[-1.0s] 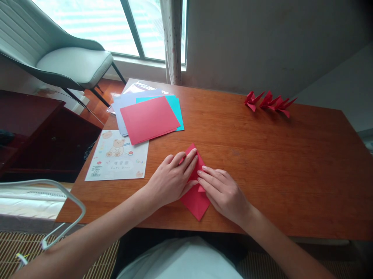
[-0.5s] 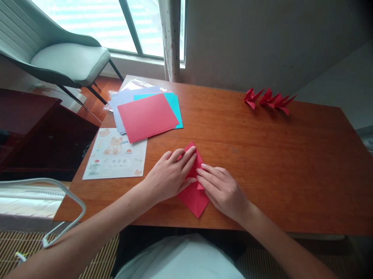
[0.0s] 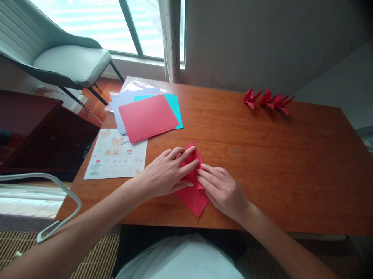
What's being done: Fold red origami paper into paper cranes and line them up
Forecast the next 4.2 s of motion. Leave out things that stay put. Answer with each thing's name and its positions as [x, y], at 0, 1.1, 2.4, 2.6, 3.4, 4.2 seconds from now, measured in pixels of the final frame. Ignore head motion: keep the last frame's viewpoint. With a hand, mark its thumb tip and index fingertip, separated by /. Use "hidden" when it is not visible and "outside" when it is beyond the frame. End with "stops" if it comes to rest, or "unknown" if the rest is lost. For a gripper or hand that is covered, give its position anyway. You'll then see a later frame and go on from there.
right hand: [204, 185]/[196, 179] [193, 144]/[196, 146] [201, 157]/[208, 155] [200, 160]/[209, 156] [193, 140]/[201, 141] [213, 168]/[211, 155]

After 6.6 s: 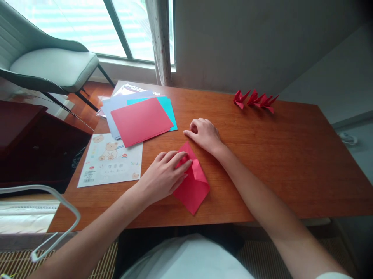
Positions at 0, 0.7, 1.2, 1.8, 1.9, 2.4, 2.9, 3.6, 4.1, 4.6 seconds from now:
partly folded red origami paper: [190, 178] [194, 178] [196, 180] [195, 180] [196, 180] [195, 180] [192, 178] [192, 179] [200, 175] [203, 174]
left hand: [184, 173]/[192, 161] [185, 167]/[175, 164] [185, 165]/[177, 162] [188, 165]/[182, 152] [187, 165]/[182, 152] [188, 169]/[191, 158] [176, 165]/[172, 172] [180, 164]/[182, 155] [185, 178]/[197, 159] [194, 180]/[202, 162]
right hand: [185, 131]/[192, 133] [212, 161]/[208, 154] [202, 172]/[194, 163] [198, 172]/[194, 158] [197, 171]/[194, 157] [198, 168]/[196, 155] [199, 172]/[195, 158] [197, 177]/[194, 164] [203, 171]/[199, 158] [204, 159]/[200, 146]

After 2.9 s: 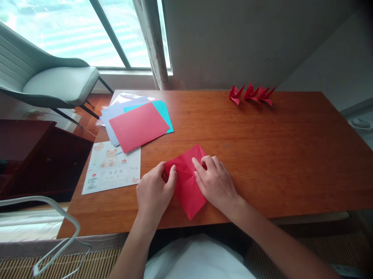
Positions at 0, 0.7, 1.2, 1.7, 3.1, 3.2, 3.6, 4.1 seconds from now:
partly folded red origami paper: [191, 178] [190, 179] [198, 175] [201, 173] stops
left hand: [174, 167]/[171, 174] [177, 165]/[179, 156] [183, 179]/[194, 159] [193, 180]/[199, 161] [203, 191]/[201, 163] stops
right hand: [197, 172]/[193, 159] [196, 177]/[192, 164] [201, 171]/[197, 158] [202, 159]/[197, 146] [202, 159]/[197, 148] [202, 160]/[195, 150] [203, 160]/[194, 151] [200, 154]/[198, 141]

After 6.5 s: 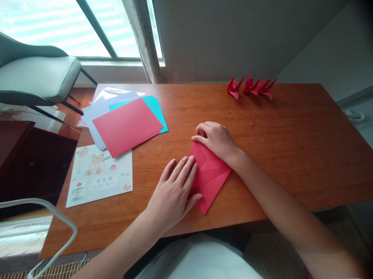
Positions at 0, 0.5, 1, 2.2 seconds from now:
right hand: [194, 138]/[199, 137] [190, 145]/[195, 132] [188, 156]/[187, 128] [191, 151]/[185, 125]

